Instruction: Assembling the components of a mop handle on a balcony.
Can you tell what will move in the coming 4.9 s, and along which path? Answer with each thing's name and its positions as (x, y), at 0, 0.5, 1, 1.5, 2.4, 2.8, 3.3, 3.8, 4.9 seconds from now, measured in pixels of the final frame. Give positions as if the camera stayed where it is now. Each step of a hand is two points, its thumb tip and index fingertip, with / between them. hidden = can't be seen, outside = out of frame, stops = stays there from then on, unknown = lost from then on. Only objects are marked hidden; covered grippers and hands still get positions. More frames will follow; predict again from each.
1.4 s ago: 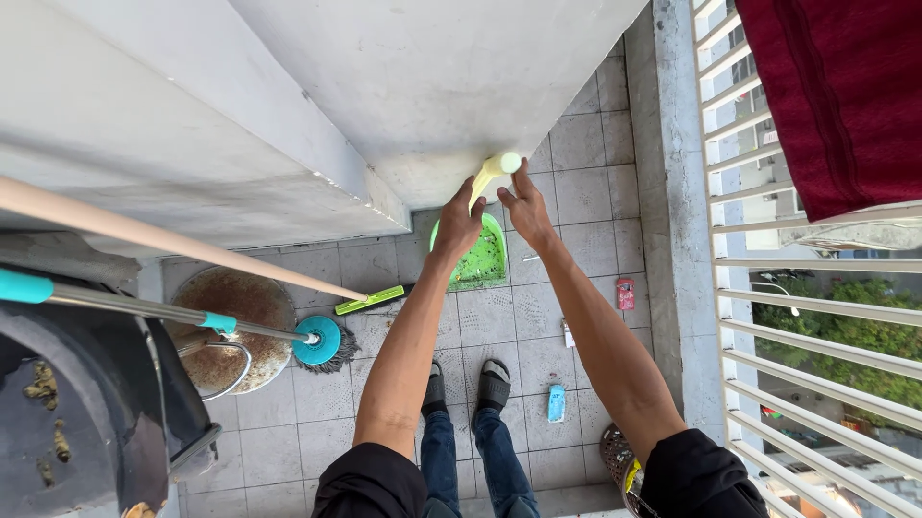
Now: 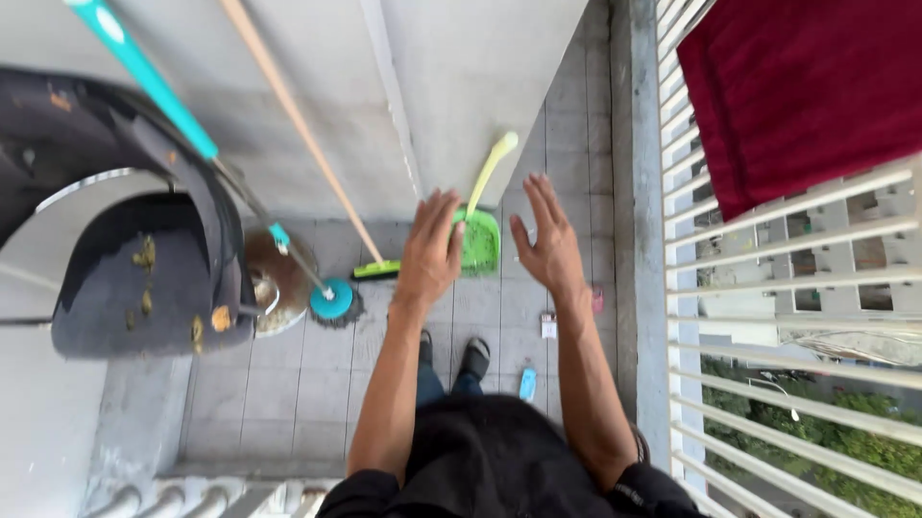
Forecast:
broom with beige handle and green head: (313, 144) (313, 144) (313, 144) (313, 144) (313, 144) (313, 144) (325, 124) (325, 164) (368, 263)
left hand: (461, 223)/(457, 197) (410, 269)/(400, 240) (321, 259)/(307, 228) (239, 203)/(224, 171) (253, 120)/(246, 86) (280, 119)/(267, 80) (287, 125)/(276, 87) (289, 159)/(291, 138) (348, 282)/(340, 267)
right hand: (514, 217)/(527, 182) (491, 259)/(502, 221) (417, 245)/(423, 206) (325, 201)/(330, 160) (260, 111)/(275, 68) (255, 95)/(271, 50) (256, 92)/(279, 50) (256, 113)/(266, 90) (306, 275)/(314, 273)

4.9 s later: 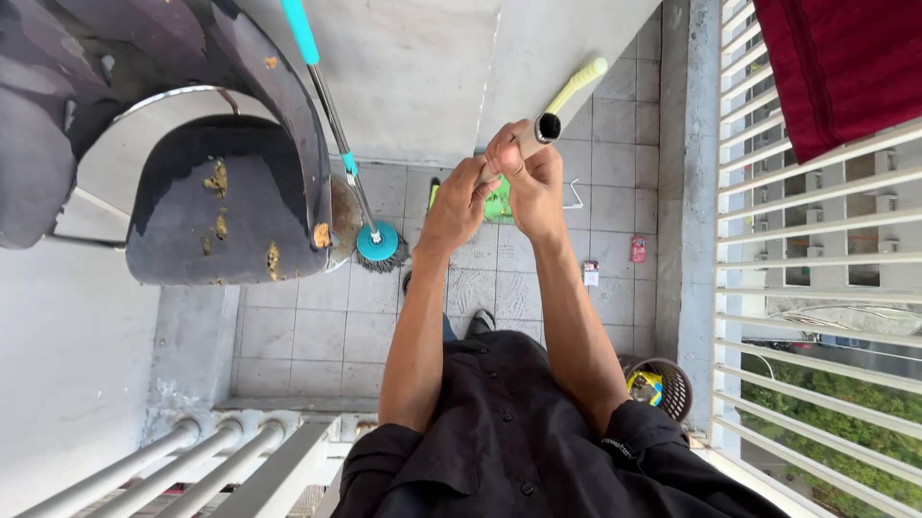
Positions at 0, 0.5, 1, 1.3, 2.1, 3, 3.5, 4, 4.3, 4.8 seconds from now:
broom with beige handle and green head: (490, 173) (484, 197) (486, 221) (490, 230) (538, 245) (539, 244) (513, 229) (504, 219) (514, 225) (535, 243)
left hand: (497, 179)/(489, 164) (483, 214)/(479, 196) (474, 239)/(476, 219) (483, 243)/(477, 232) (548, 259)/(541, 250) (552, 262)/(544, 251) (515, 242)/(507, 232) (502, 229)/(495, 222) (510, 236)/(507, 227) (540, 256)/(534, 251)
right hand: (508, 149)/(502, 153) (488, 172)/(485, 181) (484, 198)/(481, 205) (493, 206)/(492, 222) (560, 226)/(562, 246) (570, 232)/(573, 250) (540, 209)/(536, 226) (522, 192)/(516, 209) (528, 197)/(526, 216) (552, 225)/(553, 243)

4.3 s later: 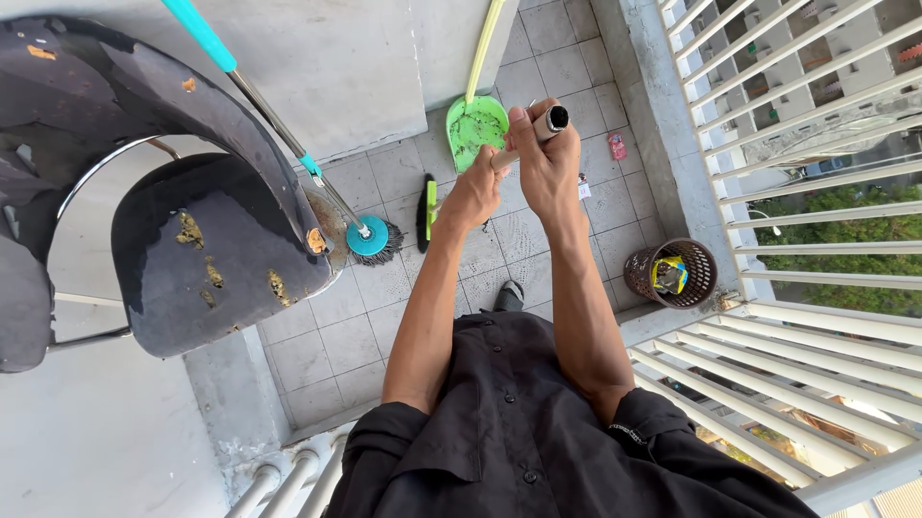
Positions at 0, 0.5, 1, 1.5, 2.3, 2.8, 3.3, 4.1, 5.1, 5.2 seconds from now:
broom with beige handle and green head: (500, 160) (536, 175) (554, 189) (529, 208) (518, 221) (535, 202) (567, 177) (571, 165) (519, 189) (523, 191)
left hand: (505, 167)/(498, 159) (541, 174)/(533, 172) (550, 187)/(540, 181) (524, 210)/(514, 203) (518, 222)/(505, 213) (535, 202)/(522, 197) (565, 176)/(552, 170) (572, 170)/(562, 158) (557, 147)/(557, 123) (562, 150)/(564, 127)
right hand: (518, 109)/(521, 131) (551, 129)/(557, 149) (587, 148)/(589, 167) (558, 166)/(562, 186) (536, 184)/(545, 199) (558, 160)/(564, 178) (595, 132)/(599, 152) (591, 124)/(596, 132) (492, 184)/(502, 156) (494, 190)/(505, 160)

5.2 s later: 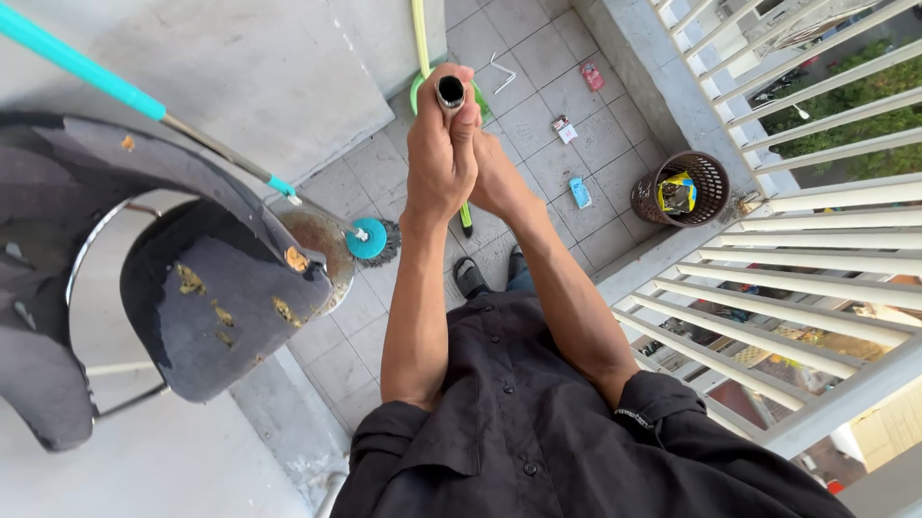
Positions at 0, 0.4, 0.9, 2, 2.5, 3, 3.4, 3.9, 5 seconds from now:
broom with beige handle and green head: (458, 155) (495, 152) (621, 148) (656, 213) (646, 263) (647, 290) (651, 312) (631, 287) (608, 205)
left hand: (469, 102)/(466, 77) (530, 83)/(529, 53) (704, 73)/(700, 54) (747, 188)/(753, 177) (732, 247)/(724, 238) (731, 284)/(723, 272) (731, 310)/(729, 299) (718, 284)/(710, 268) (713, 194)/(705, 183)
right hand: (439, 163)/(440, 129) (478, 160)/(482, 132) (592, 150)/(601, 118) (622, 197)/(642, 189) (622, 240)/(639, 236) (617, 264)/(645, 255) (621, 279)/(652, 272) (595, 255)/(645, 246) (570, 182)/(609, 174)

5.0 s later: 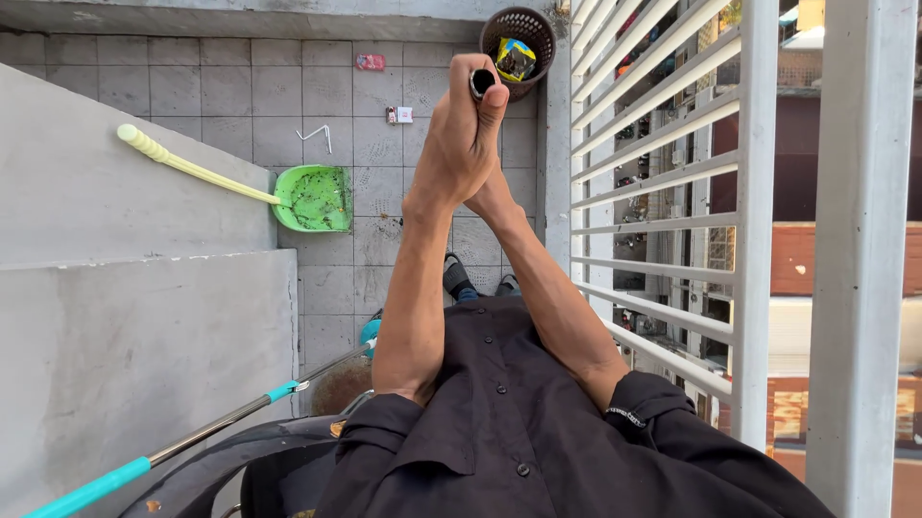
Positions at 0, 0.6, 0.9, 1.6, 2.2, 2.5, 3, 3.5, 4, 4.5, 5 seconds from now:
broom with beige handle and green head: (467, 158) (482, 142) (512, 128) (569, 108) (566, 84) (542, 71) (493, 53) (451, 58) (458, 56) (489, 44) (526, 26)
left hand: (501, 90)/(493, 83) (516, 67)/(517, 61) (540, 45)/(538, 42) (592, 30)/(587, 23) outside outside outside outside outside outside outside
right hand: (432, 168)/(448, 130) (460, 151)/(469, 138) (484, 137)/(493, 114) (531, 114)/(540, 75) (525, 91)/(540, 47) (503, 82)/(515, 43) (463, 73)/(468, 33) (433, 92)/(437, 68) (429, 89)/(433, 48) (466, 88)/(473, 74) (491, 49)/(490, 15)

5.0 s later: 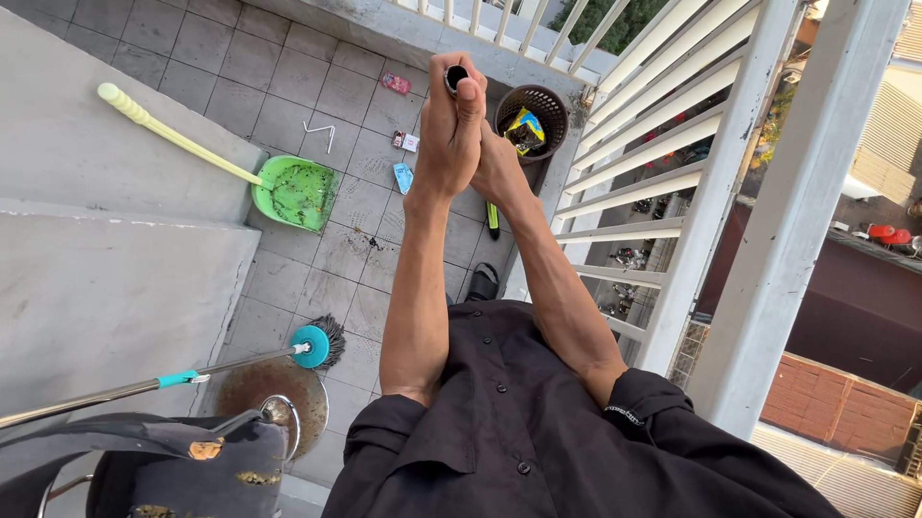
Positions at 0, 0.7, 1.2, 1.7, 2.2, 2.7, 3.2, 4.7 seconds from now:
broom with beige handle and green head: (477, 155) (447, 124) (393, 98) (363, 96) (377, 90) (399, 75) (414, 63) (405, 55)
left hand: (465, 83)/(472, 78) (421, 39)/(428, 40) outside/(369, 7) outside outside outside outside outside
right hand: (454, 152)/(464, 121) (428, 129)/(436, 102) (382, 122)/(388, 86) (363, 120)/(369, 101) (368, 114)/(375, 85) (377, 101)/(379, 67) (407, 97)/(412, 79) (400, 90)/(407, 78)

